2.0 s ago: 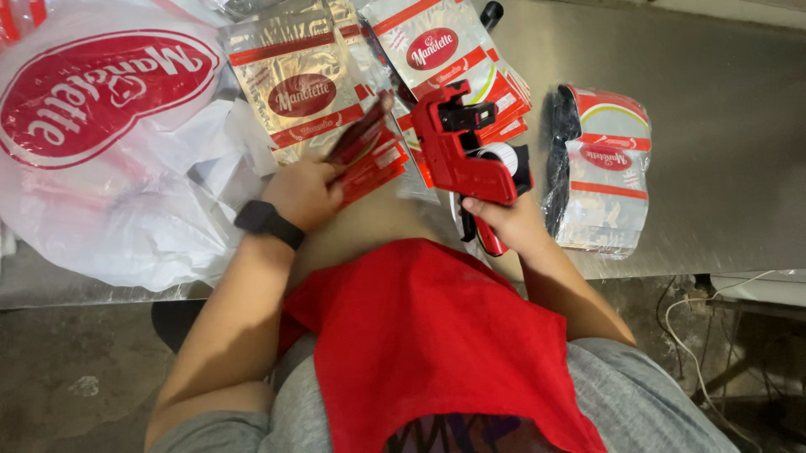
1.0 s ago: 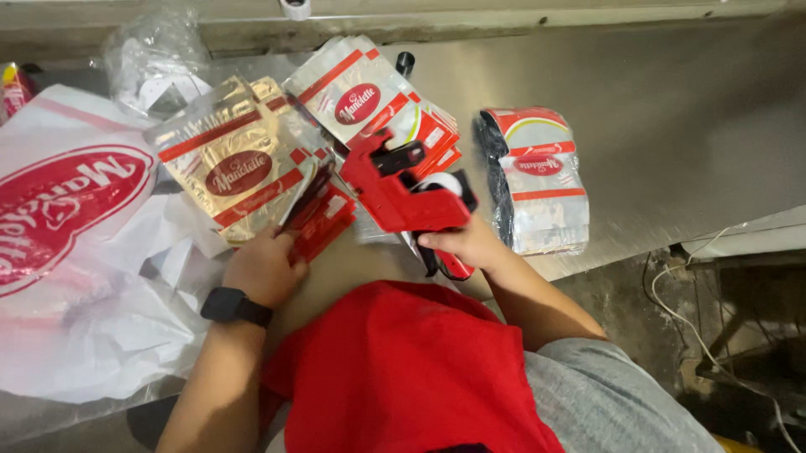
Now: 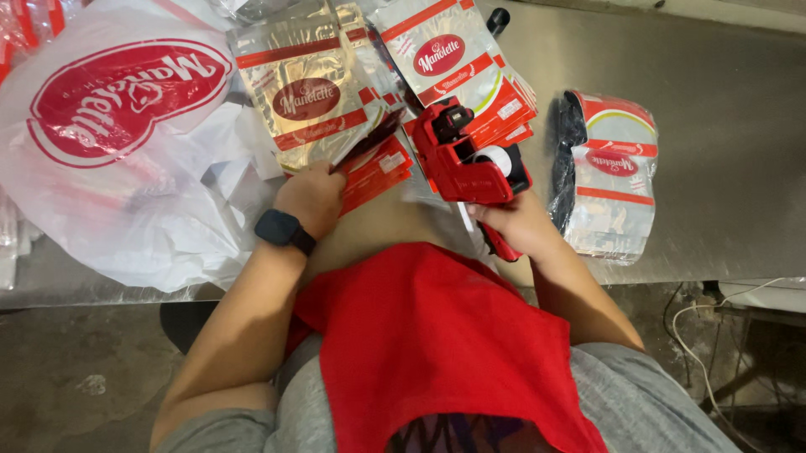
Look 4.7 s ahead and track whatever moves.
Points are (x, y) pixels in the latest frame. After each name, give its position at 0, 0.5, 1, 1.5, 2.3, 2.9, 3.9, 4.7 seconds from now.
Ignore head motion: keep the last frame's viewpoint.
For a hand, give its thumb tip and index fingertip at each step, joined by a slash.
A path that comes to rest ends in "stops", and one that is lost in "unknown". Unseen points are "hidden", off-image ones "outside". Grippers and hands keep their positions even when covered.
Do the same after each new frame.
red price label gun: (463, 164) (454, 164) (428, 189) (489, 167) (398, 212) stops
stack of gold and red foil pouches: (322, 111) (320, 113) (323, 108) (316, 101) (340, 28) (420, 95) (409, 99) (404, 132)
left hand: (338, 191)/(339, 186) (345, 198)/(342, 182) (329, 185)/(351, 160) (334, 186)/(332, 181) (298, 99)/(294, 60) (435, 173)/(454, 153) (393, 127)/(378, 94) (373, 143)/(323, 81)
right hand: (471, 212)/(473, 186) (466, 213)/(466, 189) (447, 234)/(447, 189) (504, 208)/(499, 187) (503, 100)/(511, 89) (464, 76)/(476, 88) (433, 99)/(423, 86) (451, 127)/(441, 95)

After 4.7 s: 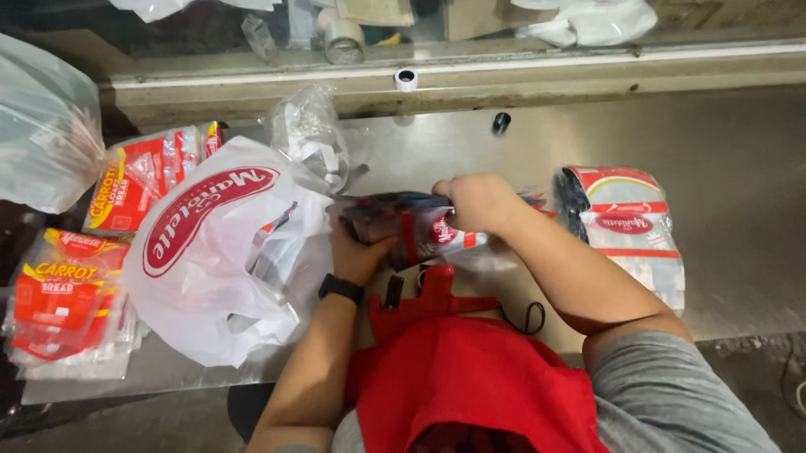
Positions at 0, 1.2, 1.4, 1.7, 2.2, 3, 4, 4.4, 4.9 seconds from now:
stack of gold and red foil pouches: (416, 226) (439, 227) (459, 219) (459, 216) (425, 228) (451, 232) (343, 323) (316, 262) (291, 263)
white plastic bag with red logo: (224, 249) (224, 249) (224, 249) (224, 249) (224, 249) (214, 265) (187, 279) (155, 316) (144, 318)
left hand: (394, 239)/(350, 200) (404, 250)/(381, 210) (405, 253)/(371, 201) (407, 256)/(400, 235) (404, 248)/(397, 239) (309, 294)/(284, 266) (161, 331)/(179, 312) (188, 365)/(191, 346) (217, 359)/(217, 348)
right hand: (451, 217)/(439, 194) (506, 222)/(494, 194) (536, 220)/(545, 163) (520, 231)/(538, 162) (455, 222)/(419, 190) (470, 222)/(436, 211) (344, 295)/(298, 277) (317, 237)/(286, 213) (281, 227)/(259, 196)

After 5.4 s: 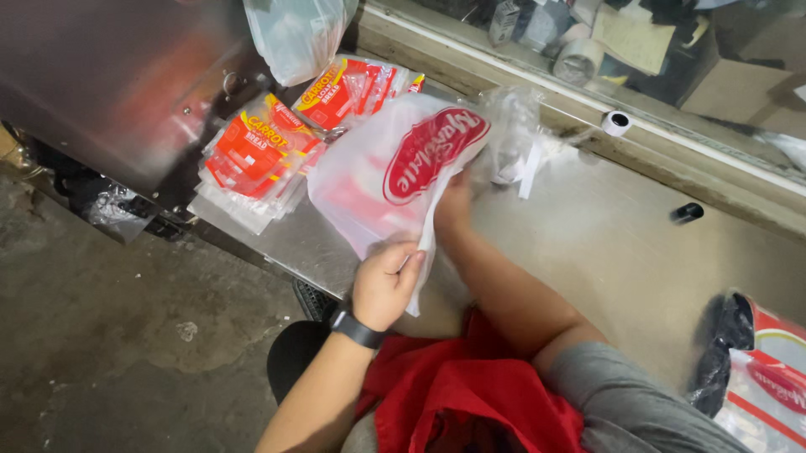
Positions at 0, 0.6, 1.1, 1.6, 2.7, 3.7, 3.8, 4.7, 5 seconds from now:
red price label gun: (520, 330) (520, 330) (520, 330) (520, 330) (592, 257) (688, 252) stops
plastic-wrapped pack of foil pouches: (759, 377) (759, 377) (759, 377) (759, 377) (713, 364) (591, 321) (602, 339) (637, 364) (627, 344)
white plastic bag with red logo: (393, 176) (401, 178) (424, 187) (431, 188) (470, 173) stops
left hand: (414, 254)/(413, 248) (400, 268)/(405, 250) (410, 265)/(414, 238) (416, 259)/(409, 228) (548, 266)/(536, 236) (588, 291)/(585, 288) (602, 308)/(605, 304) (602, 339)/(605, 325) (621, 376)/(623, 361)
right hand: (442, 173)/(445, 150) (425, 175)/(421, 160) (526, 199)/(538, 177) (605, 281)/(609, 268) (759, 406)/(749, 419) (619, 339)/(620, 316) (639, 331)/(651, 302) (650, 362)/(654, 358) (639, 387)/(649, 384)

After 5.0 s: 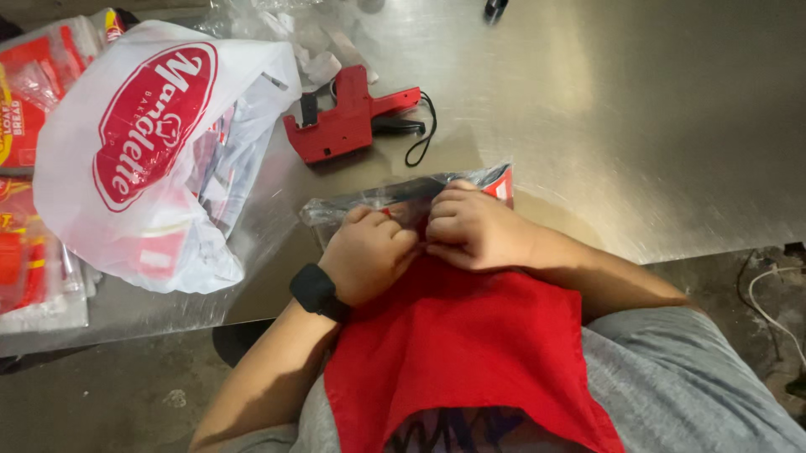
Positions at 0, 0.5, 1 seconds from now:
plastic-wrapped pack of foil pouches: (413, 211) (412, 218) (396, 189)
left hand: (416, 251)/(412, 235) (344, 251)/(330, 252) (342, 254)/(329, 253)
right hand: (432, 252)/(439, 242) (464, 233)/(483, 223) (486, 180)/(497, 175)

